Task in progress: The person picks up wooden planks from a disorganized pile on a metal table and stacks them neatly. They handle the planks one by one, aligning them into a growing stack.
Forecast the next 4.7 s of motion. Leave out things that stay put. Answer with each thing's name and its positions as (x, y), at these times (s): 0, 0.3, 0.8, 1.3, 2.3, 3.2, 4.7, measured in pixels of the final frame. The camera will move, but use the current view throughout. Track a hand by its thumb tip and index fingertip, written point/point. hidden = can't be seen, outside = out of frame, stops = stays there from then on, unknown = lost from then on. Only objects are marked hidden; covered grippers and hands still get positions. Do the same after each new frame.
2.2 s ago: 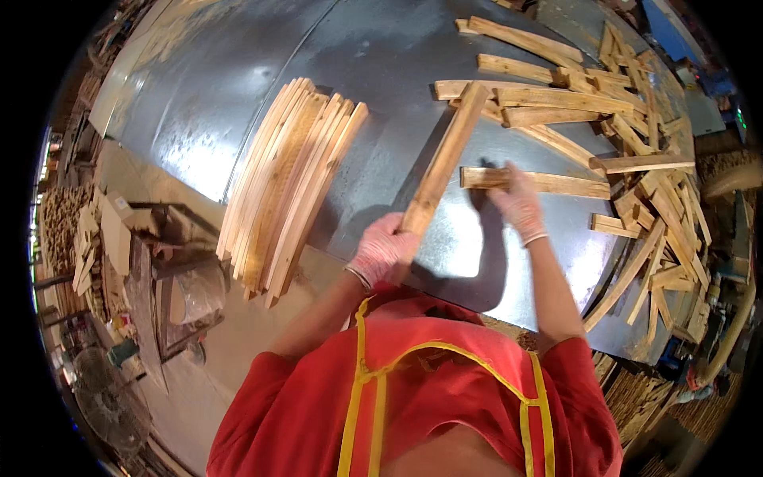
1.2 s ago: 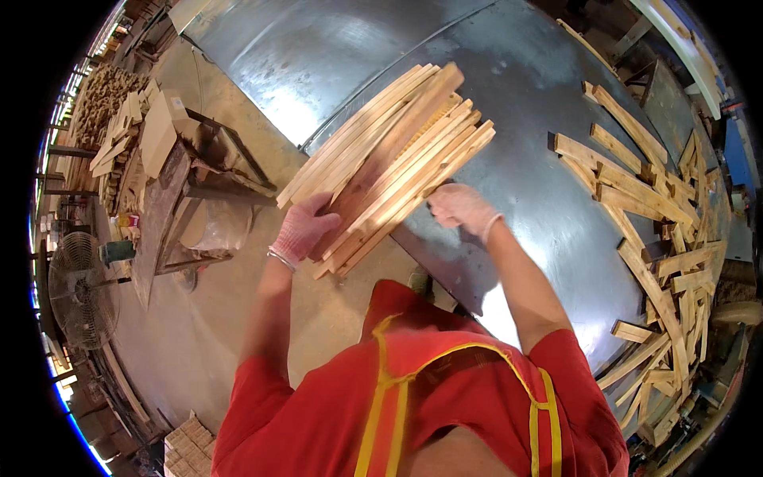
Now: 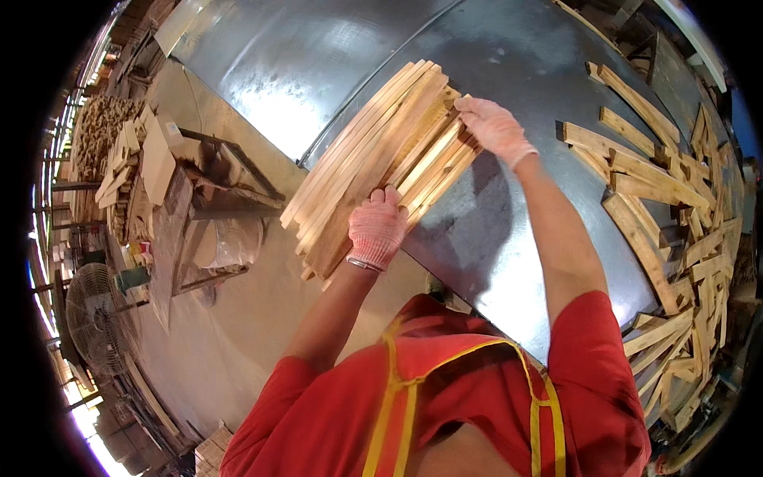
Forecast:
wide wooden plank: (379, 167) (427, 87) (368, 152) (362, 169) stops
long wooden plank: (656, 333) (656, 333) (656, 333) (610, 308) (664, 304) (716, 301) hidden
long wooden plank: hidden hidden hidden (644, 347) (644, 347) (599, 287) (705, 263)
left hand: (398, 210)/(387, 197) (405, 136)/(395, 130) (354, 184)/(346, 164) (470, 285)/(473, 253) (441, 262)/(454, 227) (473, 251)/(470, 245) (537, 310)/(542, 292)
right hand: (464, 121)/(462, 107) (457, 217)/(461, 191) (611, 267)/(625, 257) (601, 302)/(605, 301) (634, 297)/(653, 305) (583, 307)/(588, 296) (685, 299)/(696, 310)

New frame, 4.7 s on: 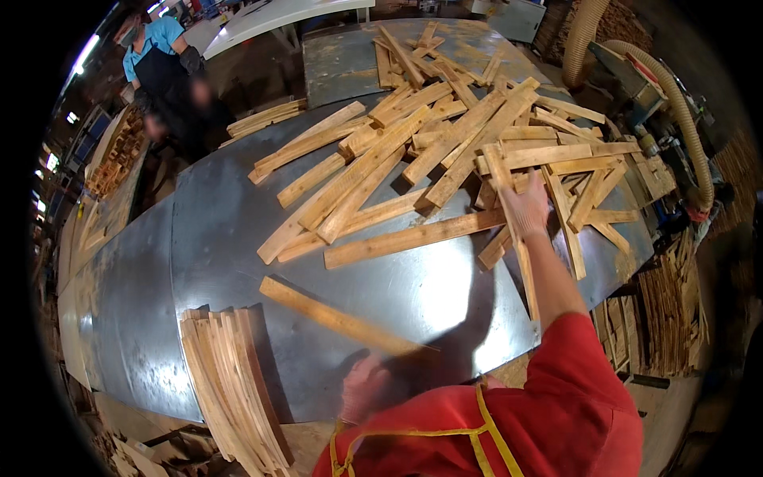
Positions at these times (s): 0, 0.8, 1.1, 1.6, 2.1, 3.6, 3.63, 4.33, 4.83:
golden-brown wooden plank: (343, 322) (323, 313) (304, 359) (266, 373) (272, 392) hidden hidden hidden hidden
pale wooden plank: hidden (268, 366) (257, 389) (257, 389) (257, 389) hidden hidden hidden hidden
tan wooden plank: (415, 236) (415, 236) (415, 236) (415, 236) (384, 345) (279, 384) (279, 381) (264, 386) hidden
pale wooden plank: (515, 227) (453, 217) (453, 217) (447, 245) (430, 315) (278, 396) (279, 391) (268, 404) hidden
tan wooden plank: hidden hidden hidden (555, 215) (555, 215) (288, 383) (282, 386) (276, 385) (288, 392)
long wooden plank: hidden hidden hidden hidden hidden (415, 299) (415, 299) (422, 280) (254, 392)
left hand: (387, 372)/(379, 357) (289, 392)/(269, 380) (311, 383)/(291, 374) (283, 410)/(260, 394) (385, 360)/(372, 326) (273, 411)/(264, 405) (277, 412)/(270, 405) (269, 433)/(255, 409) (287, 423)/(273, 405)
right hand: (504, 190)/(532, 173) (370, 347)/(365, 312) (319, 382)/(318, 359) (410, 267)/(408, 241) (443, 267)/(443, 244) (298, 400)/(298, 371) (295, 405)/(293, 373) (424, 275)/(434, 257) (285, 389)/(293, 376)

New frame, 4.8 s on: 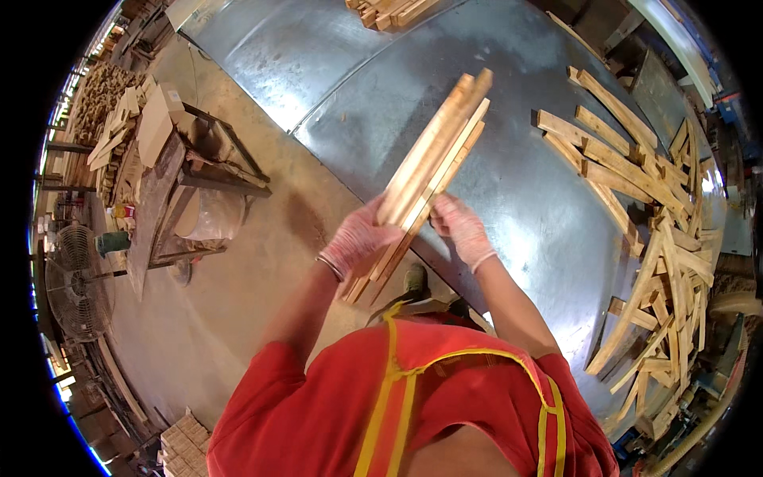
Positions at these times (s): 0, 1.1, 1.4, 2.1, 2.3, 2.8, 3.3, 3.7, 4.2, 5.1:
tan wooden plank: (426, 209) (446, 201) (446, 201) (433, 200) (440, 191) hidden hidden hidden hidden hidden
golden-brown wooden plank: (632, 301) (632, 301) (609, 281) (493, 248) (505, 253) (441, 205) (441, 191) (422, 151) (395, 141) (342, 126)
tan wooden plank: hidden (686, 292) (686, 292) (552, 255) (529, 254) (437, 217) (442, 201) (418, 149) (390, 142) (348, 134)
pale wooden plank: hidden hidden hidden (529, 220) (529, 220) (529, 220) (529, 220) (529, 220) (529, 220) (481, 220)
left hand: (400, 229)/(400, 201) (394, 219)/(381, 179) (479, 278)/(491, 239) (415, 278)/(425, 247) (414, 271)/(430, 254) (381, 215)/(363, 199) (390, 216)/(373, 192) (373, 189)/(358, 165) (319, 133)/(312, 120) (442, 241)/(464, 207)
right hand: (428, 203)/(431, 201) (545, 232)/(558, 225) (577, 277)/(591, 266) (535, 291)/(550, 263) (537, 300)/(556, 267) (424, 233)/(446, 220) (430, 229)/(449, 206) (400, 193)/(410, 179) (368, 152)/(371, 143) (580, 239)/(587, 235)

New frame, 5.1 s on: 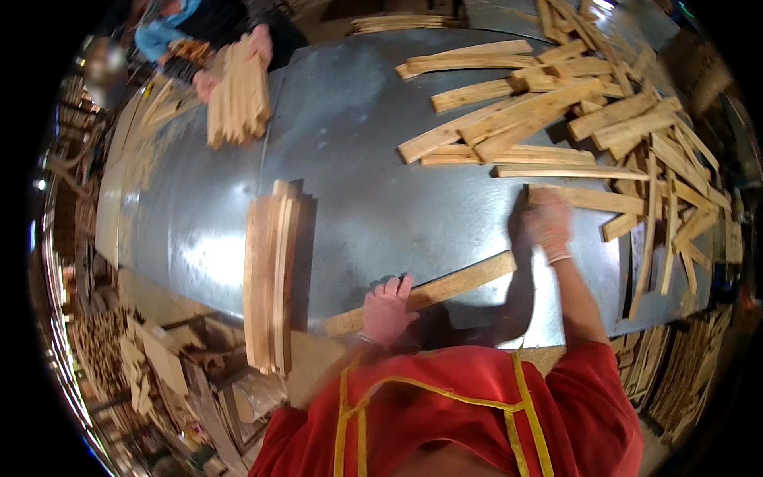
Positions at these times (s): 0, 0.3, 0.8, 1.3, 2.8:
pale wooden plank: (423, 293) (371, 274) (281, 304) (275, 295) hidden
tan wooden plank: (590, 199) (582, 200) (361, 221) (297, 276) hidden
left hand: (417, 317)/(411, 280) (378, 311)/(367, 286) (348, 311)/(314, 272) (305, 309)/(291, 282) (385, 301)/(386, 278)
right hand: (531, 213)/(535, 202) (569, 206)/(568, 186) (344, 232)/(352, 195) (288, 298)/(301, 187) unknown

